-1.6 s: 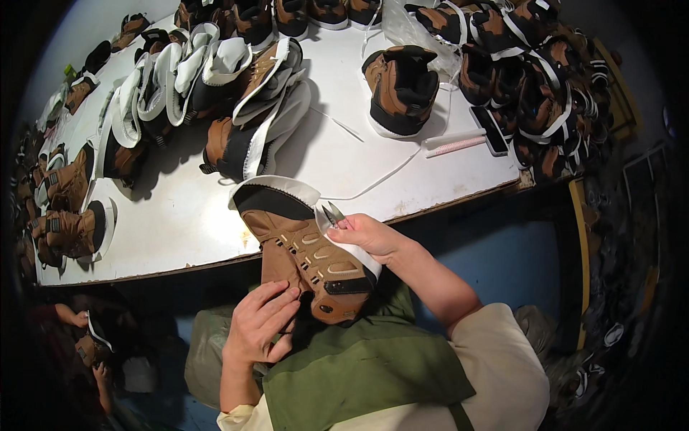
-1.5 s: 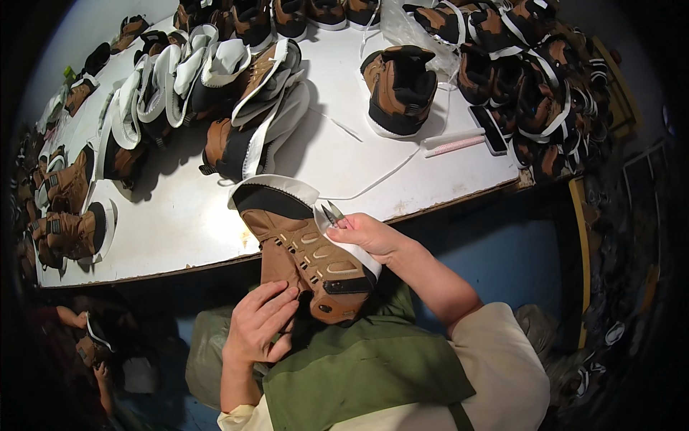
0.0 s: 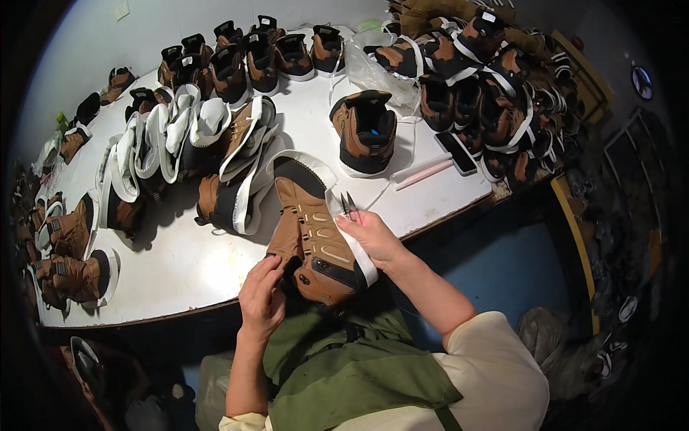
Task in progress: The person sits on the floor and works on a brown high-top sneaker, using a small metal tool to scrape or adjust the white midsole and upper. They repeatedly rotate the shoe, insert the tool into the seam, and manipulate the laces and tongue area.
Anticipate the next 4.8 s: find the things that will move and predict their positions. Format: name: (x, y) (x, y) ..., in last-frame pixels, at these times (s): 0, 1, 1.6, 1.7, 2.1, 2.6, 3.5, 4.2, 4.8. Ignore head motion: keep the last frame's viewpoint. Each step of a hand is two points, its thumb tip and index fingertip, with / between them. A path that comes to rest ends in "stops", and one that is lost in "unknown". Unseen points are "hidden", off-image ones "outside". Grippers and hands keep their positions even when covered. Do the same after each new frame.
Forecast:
brown high-top sneaker upper: (317, 232) (309, 235) (311, 243) stops
small metal thread snips: (350, 209) (345, 224) (362, 221) (361, 223) (340, 226) (339, 232) stops
left hand: (273, 286)/(278, 270) (300, 290)/(304, 276) (298, 297)/(301, 288) (299, 298)/(301, 290) (303, 297)/(298, 284) (318, 249)/(309, 237) (313, 257)/(316, 247) (312, 273)/(321, 253) (312, 273)/(311, 255)
right hand: (337, 217)/(333, 226) (346, 233)/(349, 217) (354, 226)/(356, 238) (352, 230)/(354, 237) (334, 233)/(334, 224) (339, 243)/(335, 234) (338, 245)/(329, 236) (337, 244)/(330, 237) (337, 244)/(335, 235)

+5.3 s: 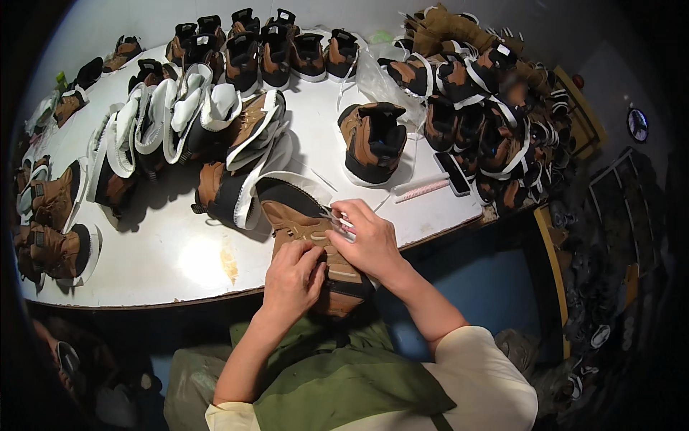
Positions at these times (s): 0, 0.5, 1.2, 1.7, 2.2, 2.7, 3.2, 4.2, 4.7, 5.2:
brown high-top sneaker upper: (314, 241) (323, 242) stops
small metal thread snips: (338, 221) (349, 203) (344, 207) (356, 222) (340, 224) (344, 218) (347, 226) (334, 225) (330, 217) (329, 217)
left hand: (320, 266)/(320, 251) (324, 232)/(319, 223) (319, 228)/(316, 225) (318, 227)/(314, 224) (319, 228)/(316, 224) (321, 227)/(315, 224) (323, 225)/(318, 220) stops
right hand: (333, 233)/(338, 209) (336, 215)/(331, 213) (333, 217)/(326, 213) (345, 226)/(346, 204) (349, 241)/(347, 216) (355, 229)/(355, 208) (339, 231)/(340, 216) (349, 236)/(346, 215) (347, 230)/(343, 211) (347, 231)/(341, 211)

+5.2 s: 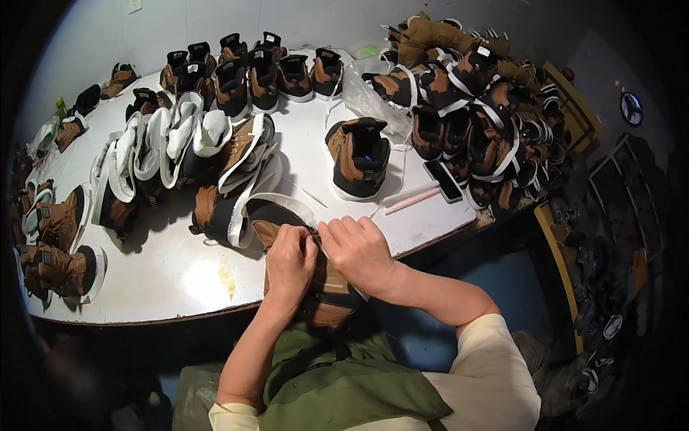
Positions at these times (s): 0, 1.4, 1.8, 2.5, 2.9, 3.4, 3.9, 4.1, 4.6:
brown high-top sneaker upper: (315, 259) (315, 260) (309, 258) (305, 260) (326, 245) (338, 252) (326, 252) (317, 251) (310, 249)
small metal thread snips: (315, 232) (313, 231) (325, 223) (329, 230) (375, 208) (390, 220) (394, 243) (376, 290) (347, 282)
left hand: (309, 237)/(305, 236) (308, 240)/(303, 236) (294, 254)/(291, 255) (263, 354)/(247, 331) (294, 312)/(298, 283) (314, 318)/(325, 299) (297, 312)/(297, 283) (287, 303)/(284, 276) (278, 302)/(281, 280)
right hand: (333, 245)/(326, 226) (329, 242)/(322, 226) (332, 235)/(332, 217) (336, 235)/(335, 230) (363, 215)/(362, 220) (374, 227)/(371, 229) (373, 240)/(380, 231) (347, 294)/(358, 268) (355, 285)/(351, 260)

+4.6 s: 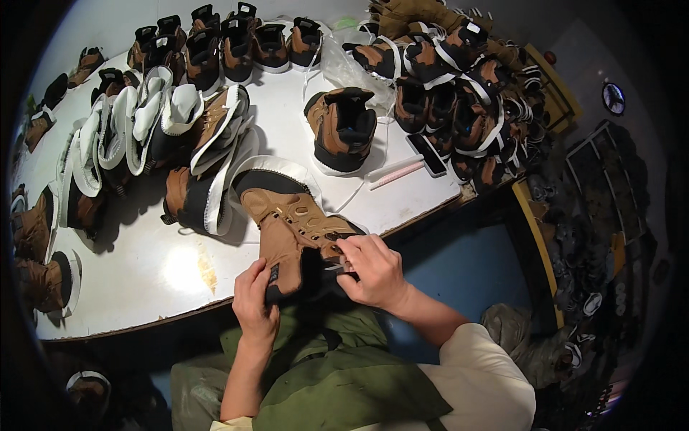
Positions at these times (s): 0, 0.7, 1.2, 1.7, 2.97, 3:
brown high-top sneaker upper: (296, 232) (291, 234) (285, 237) (284, 238) (341, 218) (340, 218)
small metal thread snips: (339, 266) (359, 267) (367, 273) (342, 277) (402, 199) (401, 199)
left hand: (265, 291)/(267, 268) (308, 282)/(313, 253) (315, 286)/(300, 255) (322, 290)/(293, 272) (327, 274)/(323, 261) (329, 272)/(325, 260)
right hand: (347, 268)/(342, 242) (348, 269)/(349, 247) (346, 272)/(356, 248) (343, 261)/(323, 246) (377, 208)/(380, 200) (377, 207)/(379, 200)

